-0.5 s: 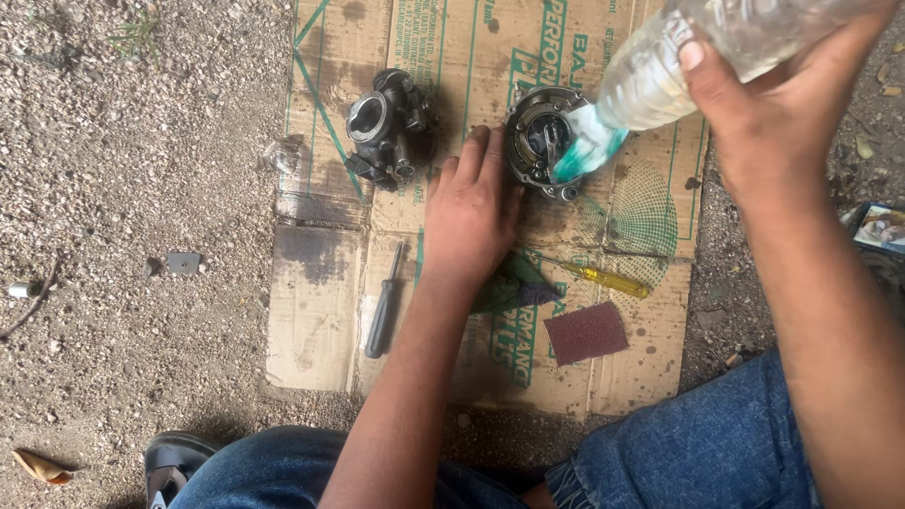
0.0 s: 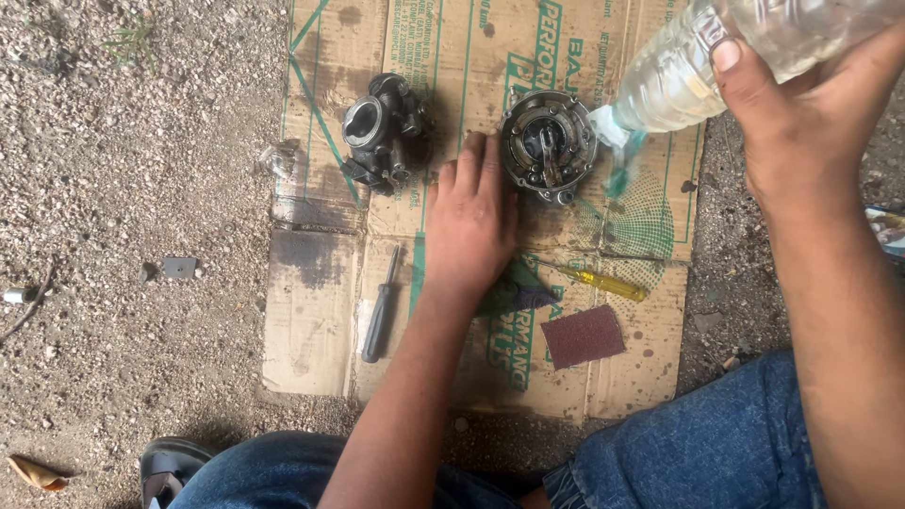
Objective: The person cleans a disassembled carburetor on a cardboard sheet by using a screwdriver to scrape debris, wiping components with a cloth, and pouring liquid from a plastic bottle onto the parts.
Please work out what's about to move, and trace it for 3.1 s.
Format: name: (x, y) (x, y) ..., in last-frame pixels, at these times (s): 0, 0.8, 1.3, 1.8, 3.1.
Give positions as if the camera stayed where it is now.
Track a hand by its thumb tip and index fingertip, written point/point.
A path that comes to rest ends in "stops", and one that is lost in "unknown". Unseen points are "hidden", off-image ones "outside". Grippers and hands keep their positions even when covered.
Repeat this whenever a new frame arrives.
clear plastic bottle with green label: (735, 57) (750, 44) (764, 29) (805, 17) (851, 57)
left hand: (513, 194)/(488, 131) (516, 185)/(494, 130) (648, 166)/(602, 147) (673, 115)/(570, 102) (772, 167)/(760, 151)
right hand: (734, 75)/outside (751, 61)/outside (746, 69)/outside outside (900, 13)/(827, 16)

